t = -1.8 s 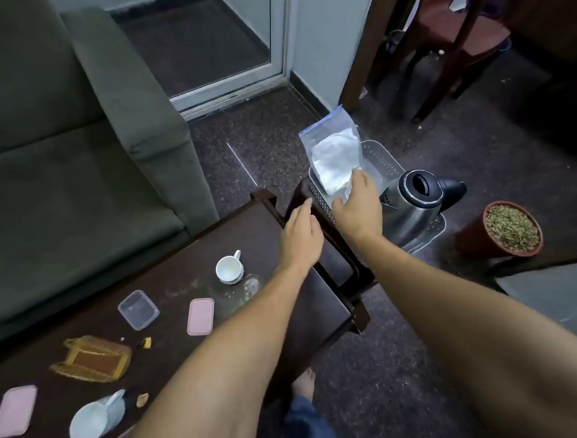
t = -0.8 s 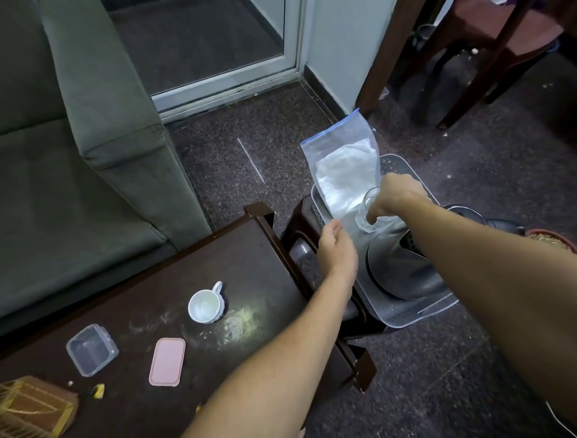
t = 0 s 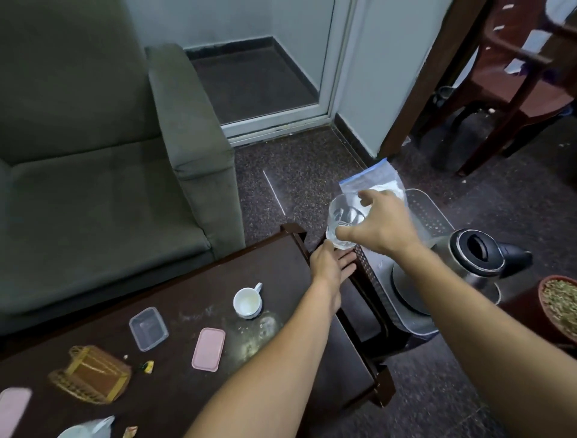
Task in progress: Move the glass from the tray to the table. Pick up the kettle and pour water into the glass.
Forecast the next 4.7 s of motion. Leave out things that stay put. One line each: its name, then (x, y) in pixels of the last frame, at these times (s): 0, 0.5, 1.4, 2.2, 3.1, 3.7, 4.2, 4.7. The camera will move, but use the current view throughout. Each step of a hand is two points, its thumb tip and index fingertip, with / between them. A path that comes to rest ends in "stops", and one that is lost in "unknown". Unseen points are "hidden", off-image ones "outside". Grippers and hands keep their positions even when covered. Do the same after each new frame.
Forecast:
clear drinking glass: (343, 221) (232, 280) (146, 398) (153, 396) stops
left hand: (330, 241)/(346, 239) (220, 305)/(239, 296) (135, 428)/(148, 424) (141, 426)/(151, 424) (80, 368)/(116, 343) (320, 275)/(341, 268) (493, 292)/(492, 293) (486, 317)/(457, 292)
right hand: (337, 232)/(358, 198) (213, 310)/(241, 250) (121, 437)/(153, 368) (131, 432)/(157, 369) (138, 374)/(149, 354) (388, 301)/(370, 289) outside/(556, 275) outside/(555, 267)

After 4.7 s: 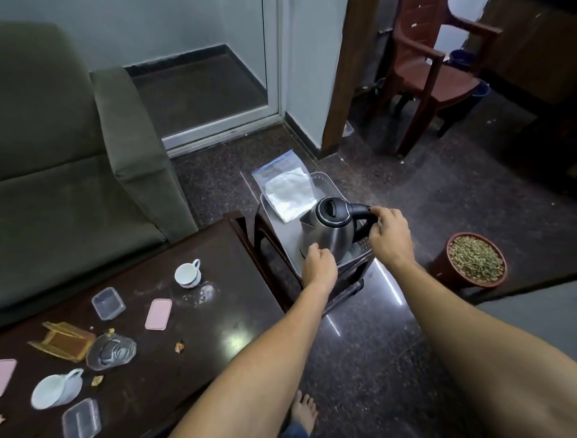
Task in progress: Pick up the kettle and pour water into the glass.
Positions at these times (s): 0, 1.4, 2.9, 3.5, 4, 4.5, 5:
steel kettle with black handle: (331, 228) (326, 224) (309, 209) (210, 216) (113, 268) (101, 313) (122, 344)
left hand: (321, 251)/(314, 240) (308, 229)/(304, 216) (278, 216)/(277, 195) (168, 240)/(165, 213) (57, 304)/(58, 274) (45, 354)/(51, 322) (77, 390)/(76, 358)
right hand: (379, 227)/(371, 214) (341, 233)/(351, 231) (328, 224)/(336, 225) (230, 233)/(240, 232) (127, 283)/(137, 279) (108, 329)/(118, 325) (125, 354)/(136, 350)

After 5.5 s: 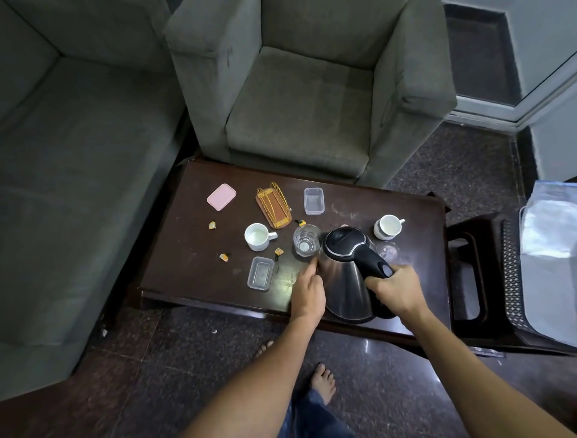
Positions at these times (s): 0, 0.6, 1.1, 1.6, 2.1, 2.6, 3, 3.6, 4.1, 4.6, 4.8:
left hand: (317, 281)/(320, 257) (317, 284)/(319, 263) (315, 284)/(318, 264) (317, 283)/(320, 266) (316, 282)/(317, 269) (314, 280)/(319, 263) (315, 282)/(318, 268) (316, 280)/(320, 265) stops
right hand: (372, 284)/(382, 289) (366, 280)/(373, 286) (360, 276)/(368, 283) (358, 273)/(367, 279) (358, 272)/(365, 277) (359, 268)/(365, 274) (357, 267)/(365, 271) stops

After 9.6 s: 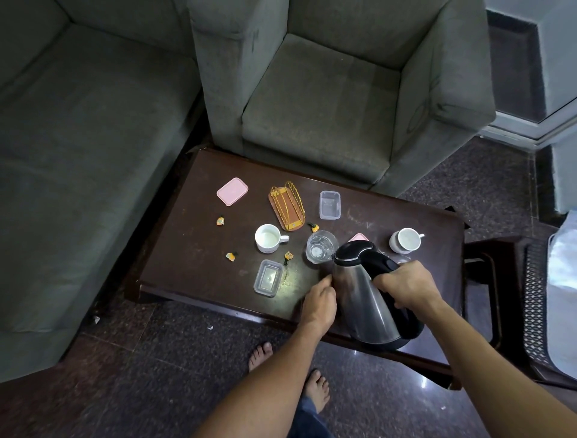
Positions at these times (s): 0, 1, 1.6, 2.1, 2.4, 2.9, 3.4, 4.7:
steel kettle with black handle: (370, 294) (369, 294) (368, 293) (369, 292) (369, 292) (368, 292) (368, 293) (450, 299)
left hand: (331, 296)/(344, 280) (330, 296)/(342, 278) (329, 293)/(341, 279) (329, 292)/(342, 279) (328, 290)/(340, 279) (328, 289)/(340, 279) (328, 291)/(339, 284) (413, 272)/(431, 265)
right hand: (381, 284)/(387, 288) (379, 282)/(386, 287) (379, 282)/(386, 288) (379, 280)/(386, 286) (378, 280)/(385, 287) (378, 279)/(385, 286) (378, 281)/(385, 287) (489, 341)/(517, 355)

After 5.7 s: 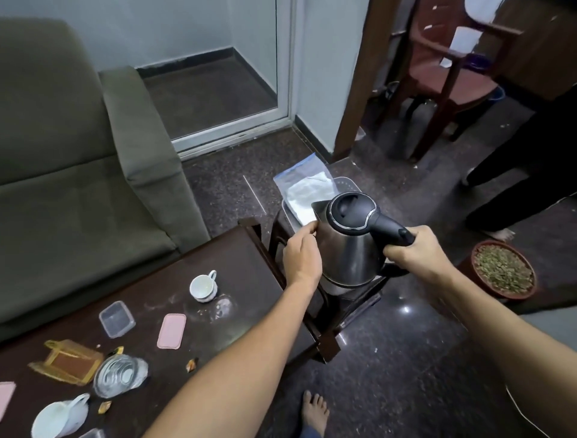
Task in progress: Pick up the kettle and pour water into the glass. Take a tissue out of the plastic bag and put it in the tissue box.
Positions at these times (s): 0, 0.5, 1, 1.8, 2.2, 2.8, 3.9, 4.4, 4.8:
zip bag of white tissues: (307, 189) (307, 189) (307, 189) (307, 189) (313, 204) (281, 177) outside outside outside
left hand: (311, 242)/(322, 225) (324, 229)/(331, 221) (326, 235)/(337, 224) (281, 182)/(280, 185) (280, 176)/(286, 181) (252, 139)/(260, 142) outside unknown
right hand: (390, 255)/(400, 257) (388, 245)/(397, 244) (392, 252)/(396, 254) (337, 181)/(334, 178) (290, 172)/(280, 158) (264, 136)/(272, 142) outside outside outside

